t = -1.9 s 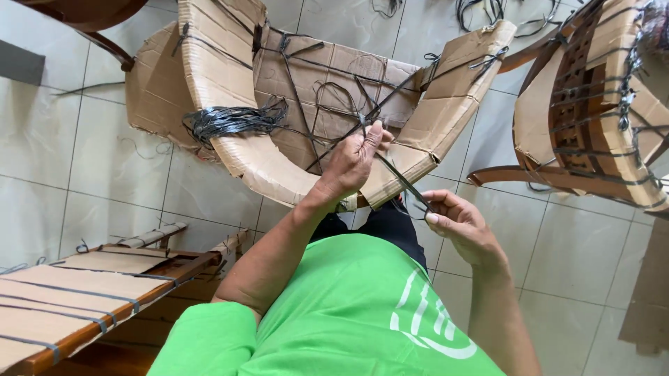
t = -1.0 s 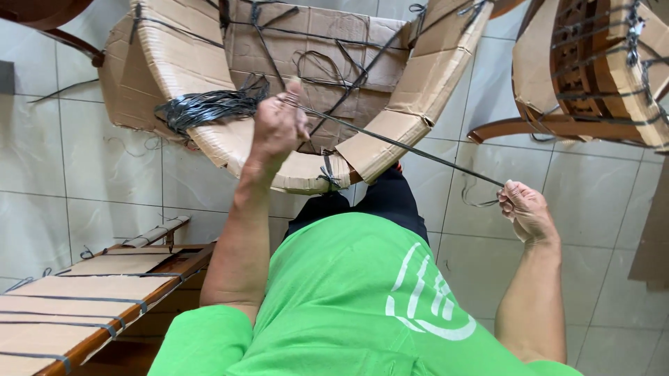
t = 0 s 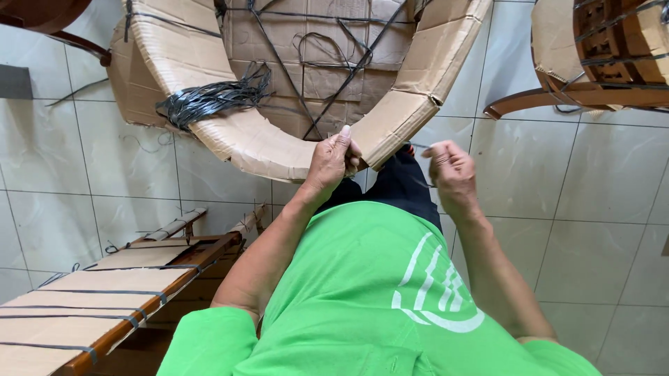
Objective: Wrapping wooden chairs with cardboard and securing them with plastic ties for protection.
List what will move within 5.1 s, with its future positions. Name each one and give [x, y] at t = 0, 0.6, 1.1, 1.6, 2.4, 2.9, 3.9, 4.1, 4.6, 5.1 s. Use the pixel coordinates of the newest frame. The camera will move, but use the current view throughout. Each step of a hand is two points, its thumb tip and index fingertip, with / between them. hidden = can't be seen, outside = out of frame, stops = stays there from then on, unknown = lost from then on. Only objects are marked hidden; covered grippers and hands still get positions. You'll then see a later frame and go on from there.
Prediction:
black plastic tie strip: [412, 148] [440, 164] [402, 160] [433, 175] [384, 147] [362, 134] [380, 124] [385, 122] [372, 135] [384, 137]
left hand: [348, 129]/[360, 154] [314, 124]/[294, 120] [391, 157]/[386, 167] [367, 127]/[365, 139] [354, 120]/[354, 119] [369, 127]/[370, 136] [363, 119]/[366, 123] [375, 131]/[378, 136] [393, 156]/[394, 158] [395, 149]/[384, 161]
right hand: [432, 145]/[421, 153] [481, 126]/[469, 135] [415, 161]/[412, 164] [455, 167]/[455, 163] [394, 138]/[394, 138] [396, 152]/[394, 153] [398, 160]/[392, 167] [398, 162]/[394, 167] [394, 150]/[393, 154] [405, 151]/[405, 155]

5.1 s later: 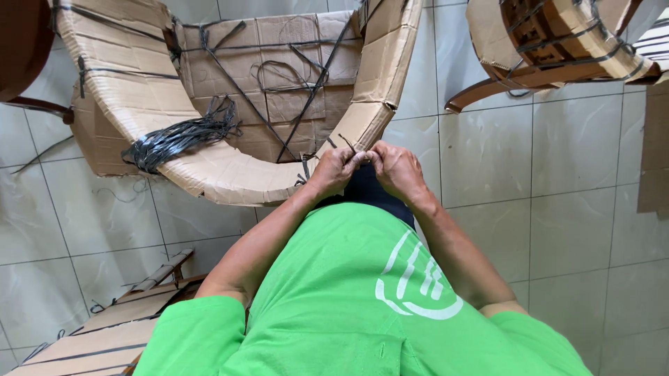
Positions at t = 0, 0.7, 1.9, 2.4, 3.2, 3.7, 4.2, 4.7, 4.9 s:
black plastic tie strip: [348, 146] [368, 153] [351, 143] [345, 143] [348, 152] [349, 152] [366, 160] [360, 152] [354, 149]
left hand: [361, 156]/[353, 169] [357, 143]/[353, 156] [355, 136]/[347, 146] [347, 132]/[346, 150] [348, 160]/[342, 153] [336, 154]/[331, 155] [358, 148]/[359, 151] [359, 161]/[362, 154] [357, 157]/[359, 155]
right hand: [370, 156]/[371, 160] [386, 159]/[386, 163] [353, 152]/[358, 134] [346, 151]/[345, 142] [350, 152]/[347, 154] [364, 155]/[364, 157] [386, 172]/[383, 175] [374, 147]/[373, 157] [362, 139]/[359, 142]

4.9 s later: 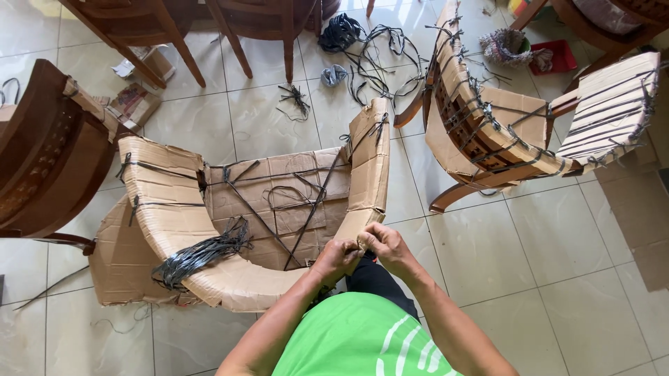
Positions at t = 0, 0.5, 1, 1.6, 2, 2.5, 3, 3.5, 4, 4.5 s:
left hand: [360, 254]/[361, 252] [359, 253]/[358, 252] [357, 244]/[355, 240] [355, 252]/[350, 234] [352, 254]/[348, 238] [351, 249]/[348, 239] [353, 251]/[348, 251] [343, 255]/[338, 255] [314, 254]/[304, 257] [310, 252]/[298, 256]
right hand: [362, 236]/[360, 239] [360, 245]/[357, 244] [357, 251]/[355, 248] [360, 246]/[361, 245] [358, 249]/[354, 246] [354, 250]/[353, 249] [356, 249]/[355, 250] [371, 244]/[373, 249] [331, 181]/[327, 176] [330, 202]/[324, 197]

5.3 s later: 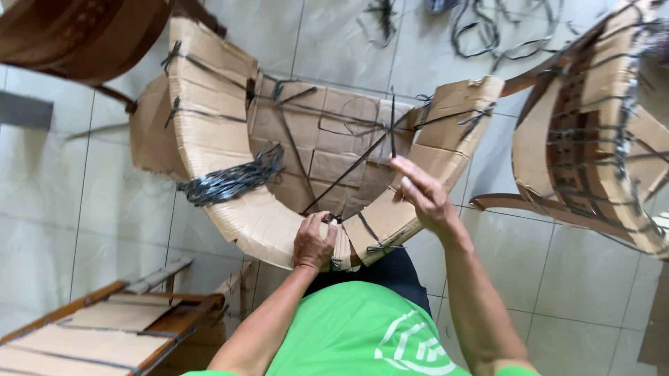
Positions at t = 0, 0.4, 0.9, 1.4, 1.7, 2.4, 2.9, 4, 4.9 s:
black plastic tie strip: [389, 136] [378, 243] [404, 258] [429, 269] [420, 298] [403, 253] [406, 244] [402, 251] [429, 260]
left hand: [335, 223]/[330, 213] [382, 199]/[391, 210] [373, 194]/[385, 207] [394, 195]/[398, 207] [404, 211]/[407, 234] [406, 240]/[406, 241] [399, 232]/[389, 250] [398, 239]/[387, 252] [380, 217]/[376, 213]
right hand: [401, 183]/[387, 162] [396, 258]/[386, 247] [434, 267]/[423, 266] [457, 279]/[453, 288] [452, 279]/[453, 268] [407, 254]/[403, 257] [415, 246]/[411, 250] [410, 253]/[406, 256] [443, 245]/[443, 246]

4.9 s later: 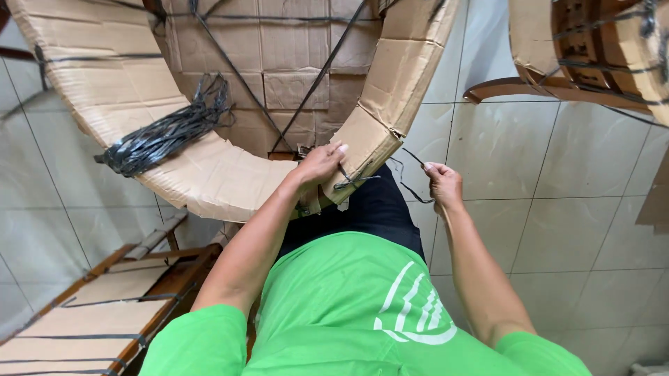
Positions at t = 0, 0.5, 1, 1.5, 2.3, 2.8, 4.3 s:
black plastic tie strip: [410, 186] [368, 153] [335, 127] [367, 117] [395, 159] [405, 162] [393, 148]
left hand: [344, 152]/[342, 146] [347, 130]/[346, 134] [327, 121]/[333, 123] [305, 104]/[315, 113] [395, 162]/[402, 162] [408, 177]/[414, 183] [392, 161]/[385, 167]
right hand: [425, 166]/[425, 166] [388, 150]/[387, 152] [388, 162]/[387, 169] [399, 164]/[398, 172] [398, 161]/[393, 163] [394, 169]/[383, 166] [388, 158]/[398, 136]

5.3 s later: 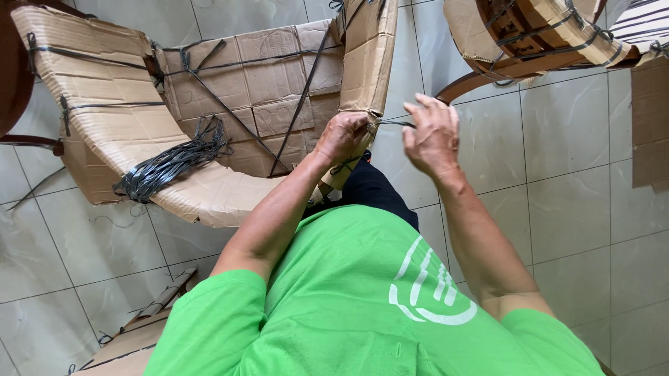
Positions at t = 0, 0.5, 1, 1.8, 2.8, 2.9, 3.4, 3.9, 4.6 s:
black plastic tie strip: [387, 122] [367, 119] [355, 118] [366, 117] [383, 116] [379, 115] [365, 113] [371, 108] [367, 113]
left hand: [369, 127]/[370, 126] [365, 118]/[361, 126] [354, 111]/[353, 127] [360, 130]/[357, 132] [376, 131]/[379, 125] [373, 128]/[375, 127] [371, 125]/[371, 120] [365, 123]/[360, 98] [366, 129]/[366, 99]
right hand: [408, 126]/[404, 113] [378, 132]/[375, 118] [364, 130]/[354, 124] [370, 125]/[367, 123] [402, 105]/[402, 112] [393, 92]/[389, 92] [372, 118]/[369, 118] [370, 120]/[372, 120] [372, 128]/[365, 125]

